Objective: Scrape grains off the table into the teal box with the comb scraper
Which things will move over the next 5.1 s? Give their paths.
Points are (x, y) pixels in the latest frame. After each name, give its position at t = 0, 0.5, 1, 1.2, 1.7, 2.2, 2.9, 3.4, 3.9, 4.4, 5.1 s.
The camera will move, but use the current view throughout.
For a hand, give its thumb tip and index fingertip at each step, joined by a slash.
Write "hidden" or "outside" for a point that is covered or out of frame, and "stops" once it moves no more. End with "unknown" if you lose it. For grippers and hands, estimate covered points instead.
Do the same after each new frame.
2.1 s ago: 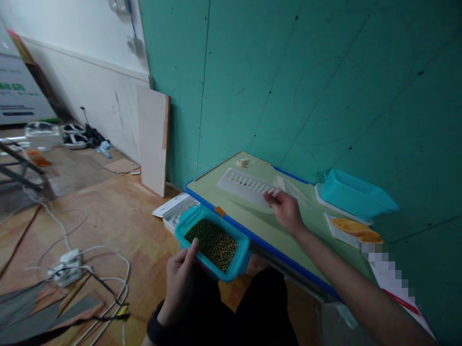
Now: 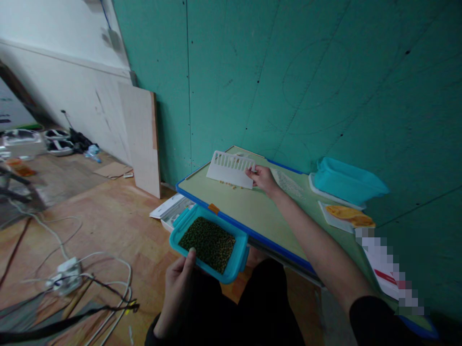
teal box of beans: hidden (209, 244) (209, 244) (211, 244) (212, 247) (213, 244) (215, 239) (189, 231) (193, 233) (200, 238) (212, 242)
white slotted comb scraper: (231, 169) (227, 172) (228, 176) (234, 177) (260, 188) (264, 202) (242, 215) (223, 181) (228, 181) (246, 179) (244, 183)
right hand: (243, 171)/(244, 173) (240, 173)/(242, 174) (241, 178)/(242, 178) (248, 180)/(249, 181) (275, 193)/(273, 193) (281, 211)/(278, 210) (262, 229)/(256, 226) (238, 187)/(235, 187) (242, 189)/(241, 190) (259, 185)/(258, 187) (258, 187)/(256, 187)

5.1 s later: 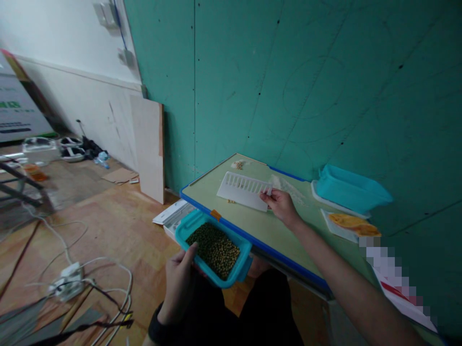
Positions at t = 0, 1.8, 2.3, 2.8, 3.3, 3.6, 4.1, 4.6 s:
white slotted comb scraper: (245, 190) (249, 177) (248, 176) (245, 180) (241, 183) (238, 182) (236, 181) (250, 180)
right hand: (259, 194)/(257, 194) (261, 178)/(261, 179) (260, 178)/(260, 179) (257, 180)/(258, 182) (254, 183)/(256, 185) (252, 183)/(253, 185) (250, 181)/(250, 183) (263, 181)/(263, 185)

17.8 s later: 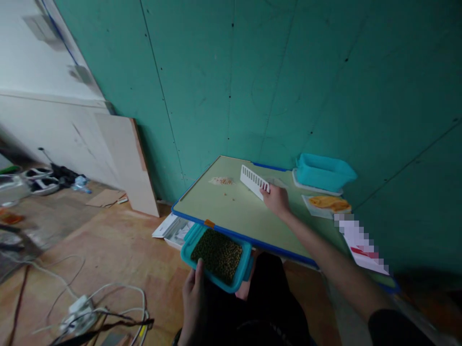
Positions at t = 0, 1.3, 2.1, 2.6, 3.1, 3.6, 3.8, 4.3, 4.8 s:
white slotted comb scraper: (254, 182) (228, 215) (226, 171) (224, 173) (223, 176) (224, 177) (223, 177) (222, 178) (220, 181)
left hand: (205, 261)/(209, 260) (197, 250)/(204, 250) (196, 256)/(203, 258) (197, 257)/(204, 257) (197, 257)/(204, 259) (199, 256)/(204, 260) (198, 256)/(205, 258) (198, 257)/(204, 260) (198, 256)/(203, 262)
right hand: (262, 191)/(263, 193) (243, 219)/(238, 217) (235, 174)/(236, 173) (232, 175)/(236, 175) (232, 178)/(234, 177) (232, 180)/(234, 178) (232, 180)/(234, 179) (231, 182)/(233, 180) (230, 184)/(230, 181)

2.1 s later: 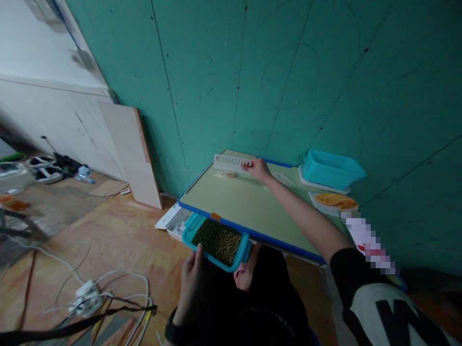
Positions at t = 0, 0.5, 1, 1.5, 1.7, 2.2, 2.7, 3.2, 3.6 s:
white slotted comb scraper: (232, 164) (230, 166) (229, 169) (230, 171) (230, 170) (228, 171) (226, 174) (224, 177) (223, 179)
right hand: (241, 167)/(243, 167) (238, 169)/(242, 169) (238, 172)/(240, 171) (239, 174)/(240, 172) (238, 174)/(240, 172) (237, 175)/(239, 174) (236, 177)/(236, 175) (234, 180)/(234, 177) (235, 182)/(234, 179)

